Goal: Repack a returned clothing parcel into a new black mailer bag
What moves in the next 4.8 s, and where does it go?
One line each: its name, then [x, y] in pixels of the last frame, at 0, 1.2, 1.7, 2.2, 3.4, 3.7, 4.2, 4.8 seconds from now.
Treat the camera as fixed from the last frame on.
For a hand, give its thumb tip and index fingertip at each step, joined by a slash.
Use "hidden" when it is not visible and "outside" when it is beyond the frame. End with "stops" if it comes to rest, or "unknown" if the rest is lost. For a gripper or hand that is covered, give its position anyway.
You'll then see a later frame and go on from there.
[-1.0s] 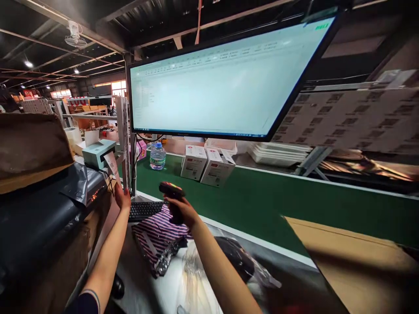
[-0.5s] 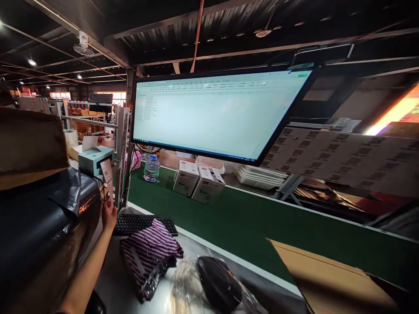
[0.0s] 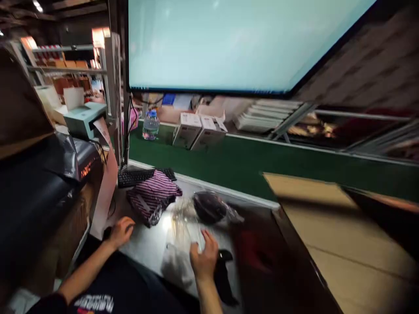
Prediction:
black handheld barcode scanner: [224, 272] [224, 272] [224, 272] [224, 272] [220, 272] [206, 290] [179, 256] [186, 259]
left hand: [131, 224]/[135, 222] [128, 193]/[127, 184] [127, 153]/[124, 142] [128, 234]/[134, 230] [165, 270]/[171, 256] [165, 270]/[171, 255] [168, 281]/[170, 262] [161, 254]/[165, 249]

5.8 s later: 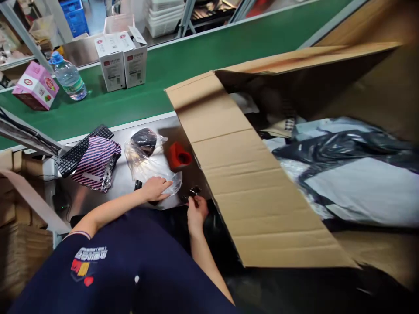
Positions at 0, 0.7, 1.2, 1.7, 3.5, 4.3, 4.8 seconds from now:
dark garment in clear plastic bag: [145, 150] [145, 150] [145, 150] [141, 143] [146, 156] [145, 158] [144, 164]
small white barcode label: [194, 193] [159, 177] hidden hidden hidden hidden hidden
left hand: [169, 194]/[170, 184] [152, 181]/[152, 183] [133, 157]/[134, 161] [131, 138]/[134, 131] [133, 156]/[130, 153] [143, 163]/[142, 150] [143, 163]/[142, 151]
right hand: [190, 194]/[193, 196] [160, 178]/[160, 181] [143, 171]/[145, 160] [134, 136]/[133, 134] [155, 140]/[158, 143] [144, 155]/[146, 146] [144, 155]/[145, 147]

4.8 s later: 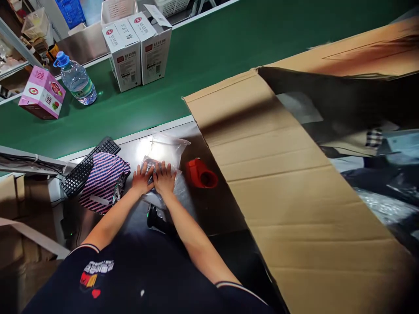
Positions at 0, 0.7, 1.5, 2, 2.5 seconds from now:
dark garment in clear plastic bag: [155, 174] [157, 174] [159, 176] [162, 178] [156, 187]
right hand: [155, 174]/[156, 163] [158, 171]/[158, 164] [154, 150]/[158, 141] [160, 151]/[162, 143] [158, 193]/[154, 177]

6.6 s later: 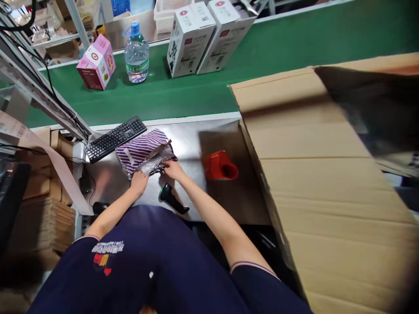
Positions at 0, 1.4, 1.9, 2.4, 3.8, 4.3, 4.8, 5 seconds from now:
left hand: [146, 178]/[147, 177] [153, 170]/[153, 162] [151, 174]/[154, 168] [151, 179]/[154, 176] [147, 180]/[150, 174] [150, 176]/[151, 175] [147, 174]/[148, 174] [146, 174]/[147, 175]
right hand: [160, 170]/[158, 167] [157, 172]/[155, 173] [152, 161]/[149, 159] [158, 170]/[155, 171] unknown

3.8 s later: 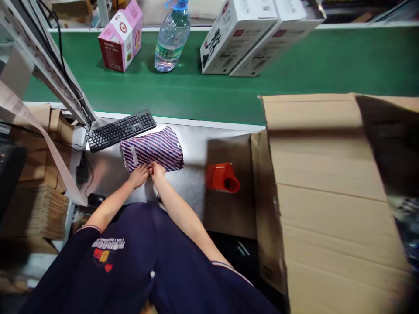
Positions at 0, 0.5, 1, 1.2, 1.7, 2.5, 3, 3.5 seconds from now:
left hand: [146, 176]/[150, 170] [151, 173]/[151, 172] [148, 171]/[149, 170] [147, 170]/[147, 171] [149, 175]/[149, 173] [148, 168]/[148, 171] [147, 165]/[143, 169] [145, 165]/[141, 163]

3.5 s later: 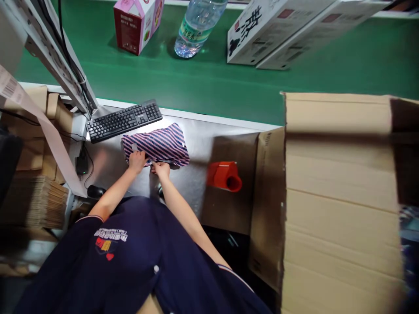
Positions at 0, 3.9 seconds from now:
left hand: [147, 159]/[143, 157] [133, 162]/[136, 156]

